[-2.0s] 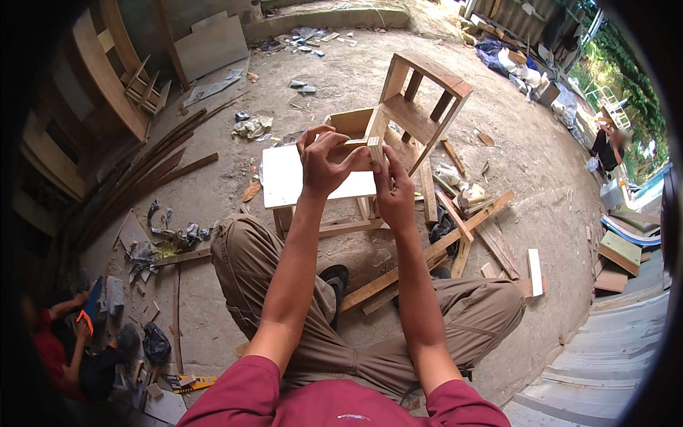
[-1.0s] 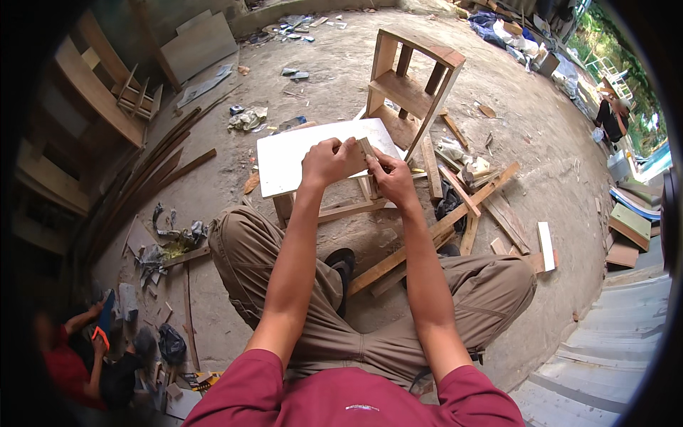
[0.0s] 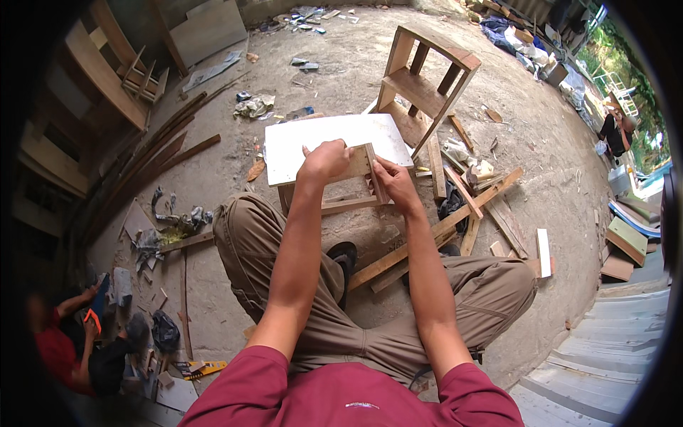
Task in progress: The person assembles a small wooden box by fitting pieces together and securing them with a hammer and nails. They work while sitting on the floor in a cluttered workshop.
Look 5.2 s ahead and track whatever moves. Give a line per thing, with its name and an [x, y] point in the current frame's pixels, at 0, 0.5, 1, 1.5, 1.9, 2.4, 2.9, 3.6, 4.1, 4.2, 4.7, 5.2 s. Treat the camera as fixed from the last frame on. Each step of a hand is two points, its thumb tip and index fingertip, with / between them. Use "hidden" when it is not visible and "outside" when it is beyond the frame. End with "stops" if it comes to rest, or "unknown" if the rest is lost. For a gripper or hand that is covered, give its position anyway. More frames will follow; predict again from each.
small wooden box: [353, 162] [351, 159] [347, 134] [344, 137] [341, 136] [338, 134] [337, 134] [336, 131] [339, 134] [338, 133] [340, 132] [342, 130]
short plywood strip: [377, 173] [371, 164] [353, 136] [351, 136] [348, 135] [360, 136] [369, 134] [377, 129] [381, 129] stops
left hand: [351, 150]/[343, 153] [356, 135]/[346, 148] [329, 128]/[338, 142] [311, 131]/[326, 129] [339, 143]/[334, 129] [328, 146]/[322, 132] [317, 148]/[310, 135] [313, 144]/[306, 134] [315, 144]/[307, 134] stops
right hand: [375, 164]/[369, 156] [370, 158]/[366, 149] [357, 144]/[359, 132] [357, 141]/[353, 132] [354, 142]/[351, 130] [416, 201]/[431, 190] [455, 229]/[463, 237] [444, 201]/[455, 201] [449, 205]/[452, 206] [449, 205]/[451, 207] [452, 202]/[453, 201] [480, 188]/[477, 187]

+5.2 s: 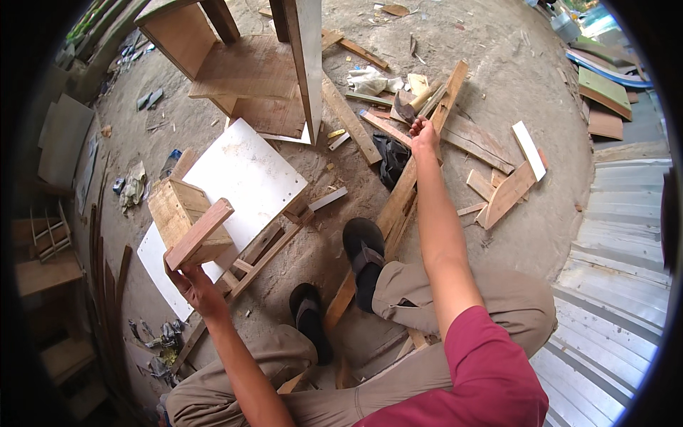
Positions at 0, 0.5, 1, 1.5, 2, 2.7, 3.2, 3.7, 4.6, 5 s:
short plywood strip: [200, 233] [202, 227] [200, 227] [250, 226] [250, 226] [250, 226] [250, 226] [250, 226] [277, 174] [288, 164]
claw hammer with wooden handle: [412, 105] [412, 105] [412, 104] [394, 122] [313, 281] [255, 339] [277, 323] [275, 314] [412, 231] [394, 242]
small metal nail: hidden hidden hidden hidden hidden [262, 282] [321, 282] hidden hidden hidden
left hand: [182, 265]/[169, 247] [181, 271]/[168, 254] [183, 274]/[171, 257] [196, 267]/[176, 251] [232, 281]/[251, 271] [269, 295]/[272, 290] [308, 289]/[315, 280] [304, 278]/[300, 274] [274, 191]/[263, 194] [281, 186]/[268, 181]
right hand: [422, 116]/[417, 115] [417, 118]/[418, 119] [415, 118]/[418, 118] [405, 129]/[412, 115] [338, 248]/[350, 241] [265, 255]/[278, 270] [293, 260]/[300, 260] [277, 326]/[291, 283] [372, 168]/[379, 173] [345, 211]/[367, 198]

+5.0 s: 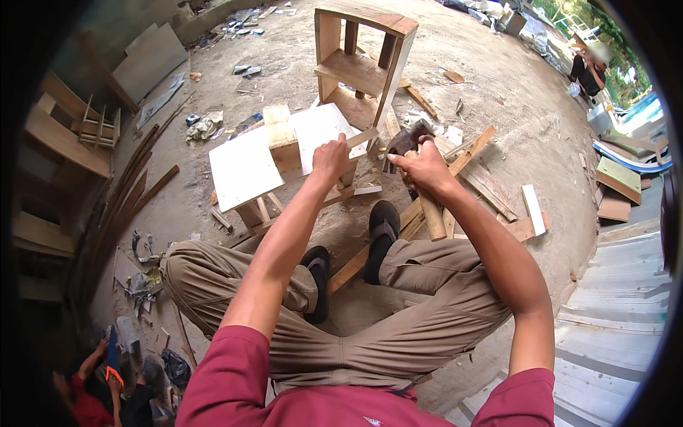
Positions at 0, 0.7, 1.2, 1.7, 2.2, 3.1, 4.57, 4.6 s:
small wooden box: [282, 139] [282, 139] [282, 139] [286, 134] [286, 135] [271, 145] [256, 151] [257, 150]
short plywood strip: [357, 140] [277, 93] [299, 105] [315, 124] [311, 138] [296, 147] [282, 150] [284, 151]
claw hammer with wooden handle: [419, 174] [349, 78] [361, 115] [362, 114] [357, 133] [343, 146] [330, 153] [331, 153]
left hand: [348, 151]/[339, 146] [243, 130]/[233, 124] [270, 127]/[263, 123] [277, 146]/[273, 141] [283, 153]/[282, 152] [283, 169]/[262, 159] [266, 167]/[256, 156] [266, 167]/[258, 158]
right hand: [395, 154]/[408, 156] [304, 65]/[316, 63] [321, 83]/[334, 92] [335, 111]/[343, 112] [331, 123]/[342, 128] [319, 128]/[329, 132] [307, 132]/[311, 138] [307, 133]/[311, 140]

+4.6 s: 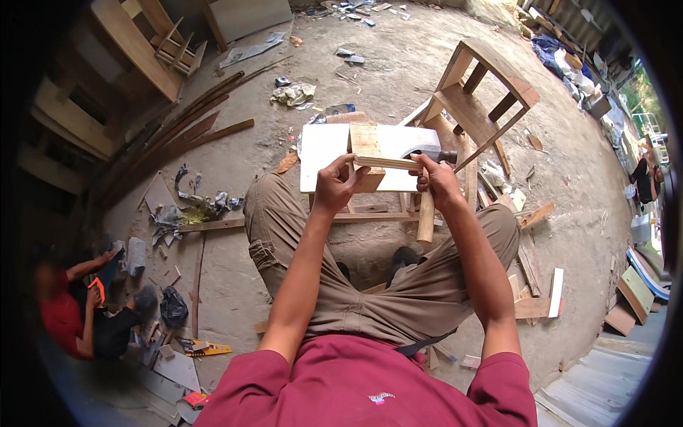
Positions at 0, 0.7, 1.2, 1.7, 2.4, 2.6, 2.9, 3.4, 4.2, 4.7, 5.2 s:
short plywood strip: [386, 162] [382, 164] [384, 155] [366, 121] [376, 158] [371, 157] [376, 157] [383, 150] [374, 140] [368, 142] [372, 157]
claw hammer with wooden handle: [428, 184] [425, 191] [419, 183] [397, 160] [411, 166] [408, 162] [411, 163] [423, 158] [408, 167] [407, 165] [415, 172]
long dark wooden slat: [222, 224] [222, 224] [222, 224] [222, 224] [262, 222] [258, 219] [252, 199] [251, 205] [279, 216] stops
low wooden stool with white top: [367, 158] [367, 158] [367, 158] [367, 158] [367, 158] [367, 158] [367, 158] [367, 158] [350, 146] [355, 159] [372, 169]
left hand: [366, 171]/[360, 158] [364, 151]/[359, 164] [361, 151]/[354, 156] [260, 205]/[265, 213] [305, 213]/[308, 224] [301, 214]/[303, 222] [298, 203]/[301, 210] [292, 202]/[292, 212] [304, 147]/[298, 158] [304, 167]/[297, 184] [334, 174]/[317, 179]
right hand: [415, 156]/[414, 163] [408, 162]/[411, 174] [409, 149]/[412, 157] [391, 125]/[393, 132] [396, 140]/[403, 145] [392, 137]/[399, 143] [397, 139]/[405, 143] [404, 133]/[413, 138] [397, 135]/[401, 142] [394, 136]/[398, 143] [398, 146]/[402, 153]

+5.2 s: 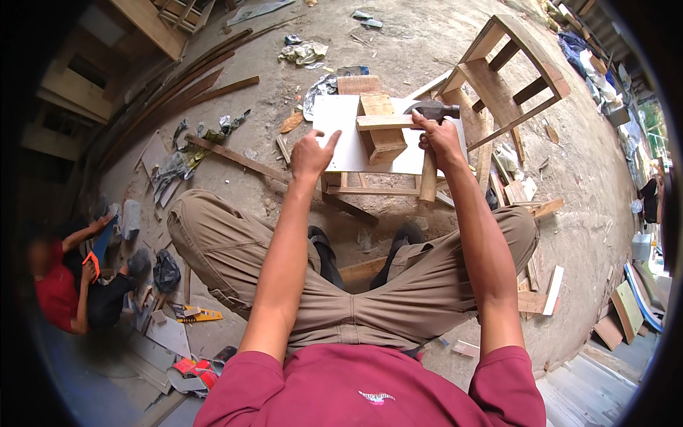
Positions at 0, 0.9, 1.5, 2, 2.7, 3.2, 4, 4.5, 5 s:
short plywood strip: [385, 122] [395, 140] [393, 138] [399, 138] [384, 139] stops
claw hammer with wooden handle: [431, 144] [438, 163] [437, 160] [445, 157] [412, 153] [417, 148] stops
left hand: [341, 137]/[323, 141] [373, 155]/[366, 149] [373, 147]/[363, 148] [373, 131]/[369, 147] [374, 132]/[373, 145] [371, 134]/[371, 141] [369, 128]/[364, 148] [370, 131]/[369, 145] [357, 122]/[364, 143]
right hand: [415, 114]/[418, 122] [423, 136]/[427, 149] [422, 133]/[425, 144] [428, 129]/[439, 130] [397, 135]/[396, 134] [388, 143]/[394, 132] [391, 141]/[395, 126] [392, 144]/[398, 133] [392, 145]/[399, 132]

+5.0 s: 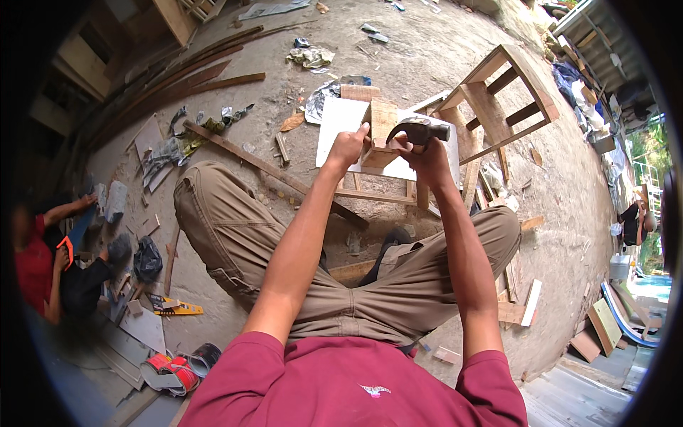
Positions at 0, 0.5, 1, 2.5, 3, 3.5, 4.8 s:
claw hammer with wooden handle: [420, 152] [419, 154] [419, 154] [419, 153] [419, 155] [436, 145] [410, 136]
small metal nail: hidden [361, 117] [371, 122] [379, 139] stops
left hand: [363, 126]/[367, 145] [353, 111]/[362, 109] [364, 118]/[361, 117] [377, 139]/[376, 134] stops
right hand: [396, 149]/[402, 139] [395, 149]/[400, 140] [396, 149]/[400, 140] [396, 147]/[399, 136] [395, 147]/[399, 140] [423, 118]/[428, 122] [415, 153]/[420, 131]

